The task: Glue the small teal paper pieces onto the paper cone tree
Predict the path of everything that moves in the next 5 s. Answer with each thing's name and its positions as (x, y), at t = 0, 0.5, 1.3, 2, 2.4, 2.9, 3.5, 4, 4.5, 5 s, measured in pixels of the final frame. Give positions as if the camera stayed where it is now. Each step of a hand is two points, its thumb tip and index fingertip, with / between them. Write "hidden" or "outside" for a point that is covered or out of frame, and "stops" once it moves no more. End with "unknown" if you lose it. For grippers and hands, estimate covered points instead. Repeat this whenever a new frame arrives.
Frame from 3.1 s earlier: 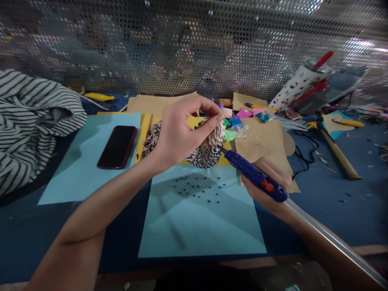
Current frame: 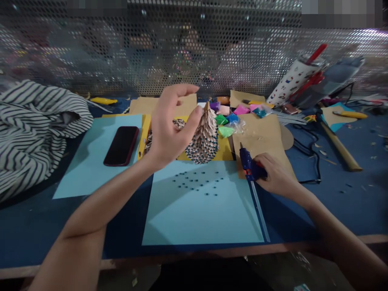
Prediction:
small teal paper piece: hidden hidden hidden hidden hidden hidden hidden (222, 179) (224, 168) (207, 137)
left hand: (204, 109)/(201, 96) (203, 176)/(204, 175) (201, 173)/(200, 176) (195, 138)/(198, 138) (197, 134)/(198, 135) (198, 135)/(198, 136) (201, 134)/(198, 136) (196, 135)/(196, 136) (193, 139)/(199, 137) (190, 138)/(194, 139)
right hand: (255, 174)/(252, 166) (257, 175)/(249, 166) (255, 173)/(251, 158) (224, 180)/(223, 181) (224, 179)/(222, 181) (224, 179)/(222, 181) (223, 178)/(222, 181) (224, 177)/(223, 181) (228, 167)/(226, 170) (211, 137)/(209, 139)

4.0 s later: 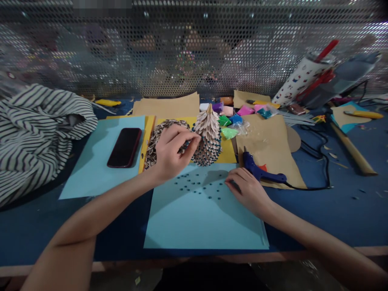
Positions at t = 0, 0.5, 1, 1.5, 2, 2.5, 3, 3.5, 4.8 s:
small teal paper piece: (225, 182) (227, 171) (209, 140) (208, 139) hidden hidden hidden hidden hidden
small teal paper piece: hidden hidden hidden hidden hidden (221, 175) (220, 151) (214, 137) hidden
left hand: (198, 137)/(198, 139) (195, 142)/(201, 140) (192, 141)/(196, 141) (193, 142)/(198, 143) (193, 141)/(198, 143) (193, 141)/(198, 144) (191, 139)/(195, 142) (191, 140)/(195, 142) (188, 127)/(190, 125)
right hand: (227, 180)/(226, 183) (231, 171)/(229, 173) (214, 140)/(212, 142) (212, 138)/(211, 140) (222, 142)/(219, 142) (221, 173)/(222, 177) (223, 151)/(222, 154) (218, 138)/(216, 140) (253, 162)/(249, 161)

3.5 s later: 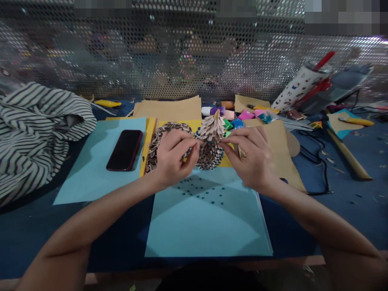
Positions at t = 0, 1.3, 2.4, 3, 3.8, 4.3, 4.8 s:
blue hot glue gun: (258, 173) (258, 173) (258, 173) (258, 175) (265, 164) (287, 167) (273, 168)
left hand: (197, 144)/(200, 147) (194, 131)/(196, 129) (222, 115)/(221, 120) (244, 207)/(240, 193) (249, 212)/(243, 195) (250, 209)/(242, 197) (223, 110)/(225, 103)
right hand: (222, 142)/(221, 144) (258, 167)/(253, 166) (281, 184)/(273, 173) (267, 183)/(261, 169) (270, 172)/(266, 162) (269, 172)/(273, 168) (254, 171)/(256, 171)

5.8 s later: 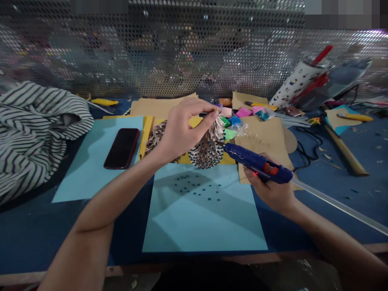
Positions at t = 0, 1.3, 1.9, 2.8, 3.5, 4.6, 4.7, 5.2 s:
blue hot glue gun: (259, 163) (270, 173) (252, 174) stops
small teal paper piece: hidden hidden hidden (221, 184) (225, 149) (215, 140) stops
left hand: (218, 112)/(220, 117) (219, 112)/(222, 116) (211, 102)/(211, 94) (221, 229)/(226, 224) (218, 226)/(225, 220) (217, 225)/(220, 222) stops
right hand: (243, 167)/(247, 168) (252, 174)/(254, 174) (261, 184)/(254, 172) (224, 185)/(220, 184) (229, 152)/(224, 153) (218, 140)/(215, 142) stops

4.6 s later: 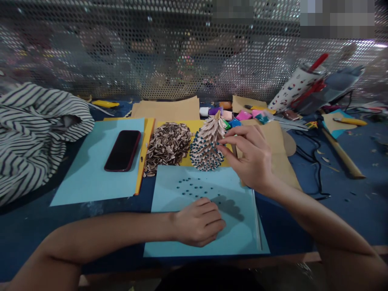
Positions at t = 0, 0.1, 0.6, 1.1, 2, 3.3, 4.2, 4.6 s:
blue hot glue gun: (256, 176) (256, 176) (256, 176) (256, 176) (254, 174) (291, 151) (278, 156) (280, 158)
left hand: (219, 228)/(222, 225) (219, 228)/(222, 225) (220, 230)/(222, 225) (219, 228)/(225, 222) (246, 210)/(239, 193) (249, 182)/(246, 181) (218, 110)/(216, 114) (218, 106)/(217, 110)
right hand: (221, 143)/(218, 145) (220, 143)/(218, 146) (220, 142)/(217, 145) (248, 156)/(244, 155) (262, 181)/(255, 171) (290, 161)/(278, 151) (258, 162)/(257, 171) (261, 162)/(257, 167)

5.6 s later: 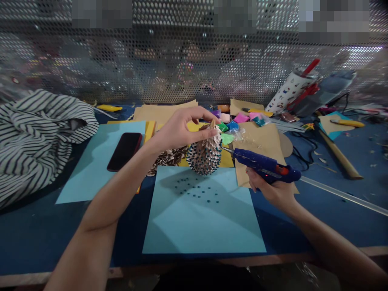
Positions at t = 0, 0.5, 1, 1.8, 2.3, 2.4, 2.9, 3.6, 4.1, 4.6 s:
blue hot glue gun: (267, 166) (260, 166) (265, 165) (260, 162) (260, 162) (259, 162) (259, 163) (259, 165) (265, 162) (259, 162)
left hand: (217, 131)/(218, 125) (216, 128)/(219, 126) (216, 124)/(222, 123) (221, 120)/(224, 118) (218, 119)/(220, 120) (219, 119)/(221, 121) (218, 119)/(223, 120) (218, 120)/(223, 120) (218, 114)/(219, 115) (217, 117)/(223, 118)
right hand: (246, 170)/(250, 174) (242, 168)/(248, 170) (245, 165)/(250, 168) (242, 162)/(248, 167) (241, 161)/(248, 168) (240, 161)/(248, 168) (241, 162)/(249, 170) (242, 163)/(250, 171) (244, 161)/(254, 170) (241, 160)/(250, 169)

